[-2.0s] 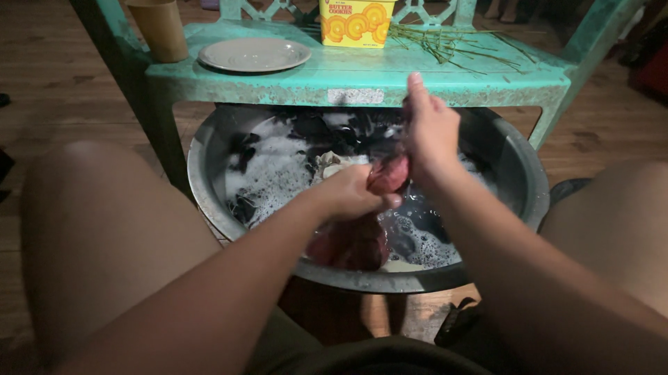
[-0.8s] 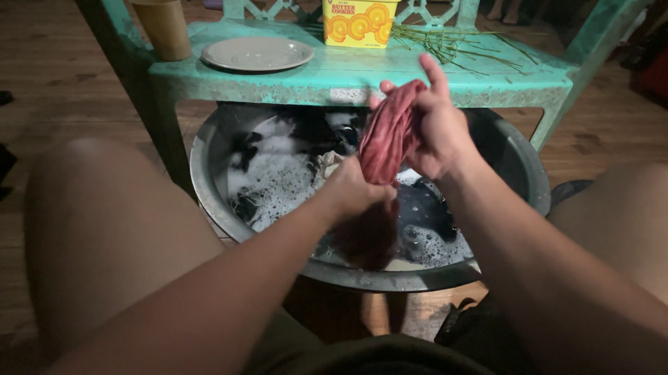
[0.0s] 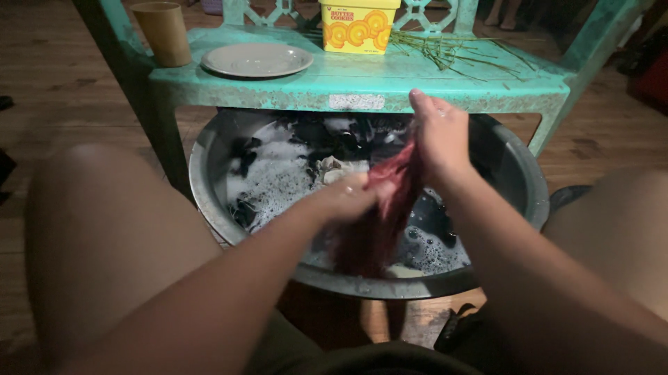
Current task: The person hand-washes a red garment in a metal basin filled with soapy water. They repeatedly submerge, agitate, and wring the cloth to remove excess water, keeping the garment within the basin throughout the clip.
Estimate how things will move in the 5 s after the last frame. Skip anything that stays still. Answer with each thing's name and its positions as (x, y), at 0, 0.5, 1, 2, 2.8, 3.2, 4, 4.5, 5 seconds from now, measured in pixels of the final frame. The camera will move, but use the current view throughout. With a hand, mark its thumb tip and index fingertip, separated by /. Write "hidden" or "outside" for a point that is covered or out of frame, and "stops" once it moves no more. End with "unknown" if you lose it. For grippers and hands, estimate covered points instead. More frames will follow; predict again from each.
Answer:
red garment: (382, 206) (369, 197) (381, 175) (368, 223) (371, 201) (372, 206) (375, 163) (362, 219) (373, 203)
left hand: (389, 186)/(387, 185) (352, 137)/(363, 132) (405, 202)/(395, 167) (397, 198)/(392, 180) (363, 182)/(363, 167) (365, 187)/(365, 175) (393, 205)/(389, 185) (399, 200)/(397, 164) (384, 193)/(387, 194)
right hand: (415, 91)/(410, 113) (364, 176)/(356, 167) (391, 111)/(370, 107) (334, 113)/(348, 130) (402, 132)/(399, 145) (402, 143)/(404, 151) (397, 87)/(385, 69) (349, 131)/(350, 150) (411, 107)/(400, 124)

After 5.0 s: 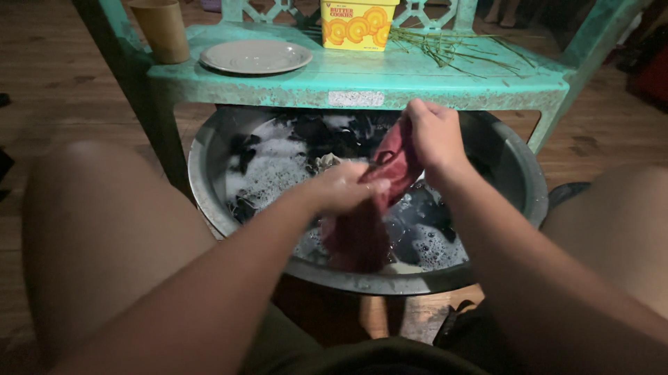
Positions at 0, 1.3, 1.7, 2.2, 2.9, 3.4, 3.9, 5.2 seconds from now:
red garment: (374, 200) (383, 180) (369, 233) (382, 193) (376, 189) (380, 184) (373, 221) (385, 183)
left hand: (385, 190)/(388, 190) (397, 191)/(388, 160) (406, 211)/(404, 207) (348, 158)/(353, 156) (375, 186)/(374, 146) (400, 194)/(393, 161) (397, 203)/(395, 200) (403, 204)/(402, 173)
right hand: (412, 103)/(401, 120) (410, 73)/(400, 79) (341, 115)/(349, 140) (423, 100)/(428, 116) (389, 121)/(376, 117) (396, 103)/(390, 104) (392, 108)/(383, 128) (387, 106)/(390, 65)

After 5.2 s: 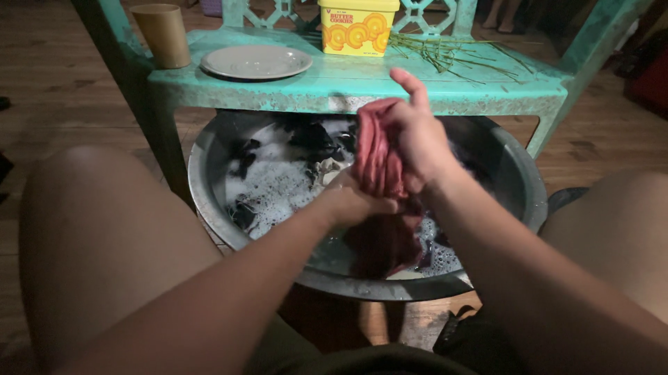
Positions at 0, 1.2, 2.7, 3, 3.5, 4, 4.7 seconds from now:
red garment: (383, 187) (363, 207) (380, 199) (382, 191) (368, 200) (380, 183) (373, 228)
left hand: (401, 208)/(401, 178) (349, 151)/(364, 132) (390, 177)/(390, 179) (374, 200)/(373, 176) (353, 154)/(356, 142) (375, 189)/(373, 146) (402, 213)/(407, 207)
right hand: (386, 112)/(389, 71) (359, 168)/(352, 142) (436, 85)/(437, 96) (418, 82)/(412, 84) (396, 147)/(387, 128) (393, 106)/(378, 96) (327, 139)/(338, 140)

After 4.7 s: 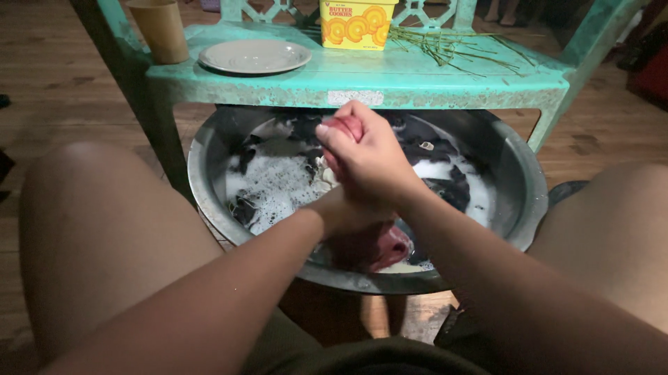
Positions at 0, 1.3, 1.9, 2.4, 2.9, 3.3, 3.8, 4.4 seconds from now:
red garment: (371, 224) (379, 166) (369, 206) (376, 212) (361, 200) (380, 169) (371, 227) (381, 203)
left hand: (400, 209)/(405, 202) (364, 172)/(357, 164) (394, 207)/(392, 179) (384, 210)/(377, 204) (358, 161)/(361, 159) (378, 200)/(380, 162) (403, 205)/(405, 174) (384, 186)/(391, 178)
right hand: (324, 134)/(334, 135) (421, 64)/(402, 60) (359, 102)/(366, 107) (437, 82)/(422, 106) (365, 182)/(350, 159) (419, 75)/(415, 83) (322, 118)/(342, 143) (426, 82)/(418, 96)

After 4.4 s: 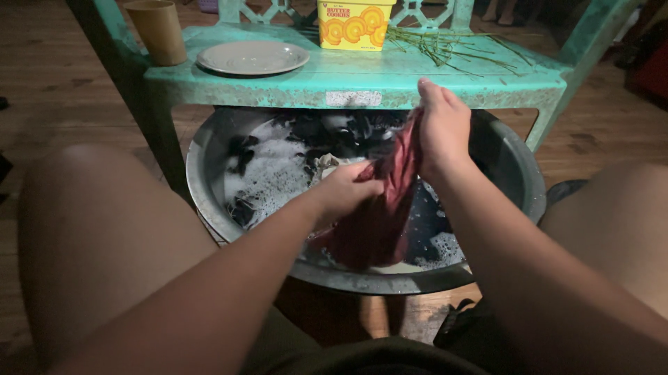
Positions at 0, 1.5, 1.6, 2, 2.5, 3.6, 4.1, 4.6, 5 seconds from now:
red garment: (381, 203) (363, 207) (369, 223) (380, 204) (350, 197) (375, 229) (382, 198) (357, 202) (374, 180)
left hand: (384, 186)/(391, 178) (396, 214)/(395, 188) (396, 212)/(397, 191) (394, 187)/(387, 193) (349, 137)/(354, 126) (400, 212)/(397, 202) (364, 181)/(356, 172) (351, 158)/(353, 124) (374, 206)/(378, 163)
right hand: (426, 82)/(418, 97) (337, 113)/(334, 123) (334, 114)/(338, 140) (415, 96)/(407, 111) (370, 164)/(356, 161) (369, 115)/(371, 135) (427, 83)/(428, 95) (368, 187)/(358, 176) (397, 114)/(385, 104)

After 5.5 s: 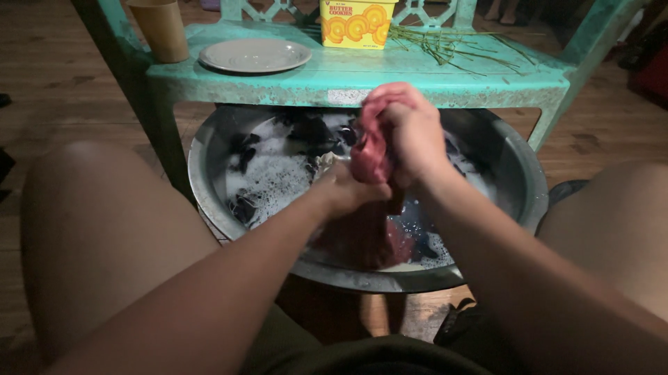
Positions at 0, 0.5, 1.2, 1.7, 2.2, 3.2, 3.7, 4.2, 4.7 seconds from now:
red garment: (371, 187) (374, 200) (377, 185) (364, 188) (361, 183) (368, 212) (375, 192) (376, 183) (370, 191)
left hand: (387, 198)/(382, 178) (386, 200)/(385, 179) (375, 181)/(375, 161) (354, 141)/(353, 131) (338, 116)/(345, 112) (396, 203)/(398, 182) (368, 185)/(366, 180) (365, 177)/(357, 152) (355, 158)/(360, 143)
right hand: (382, 112)/(375, 95) (404, 117)/(392, 111) (390, 109)/(390, 99) (395, 143)/(382, 129) (364, 163)/(360, 153) (333, 123)/(353, 137) (399, 107)/(388, 113) (394, 102)/(386, 114) (401, 139)/(395, 146)

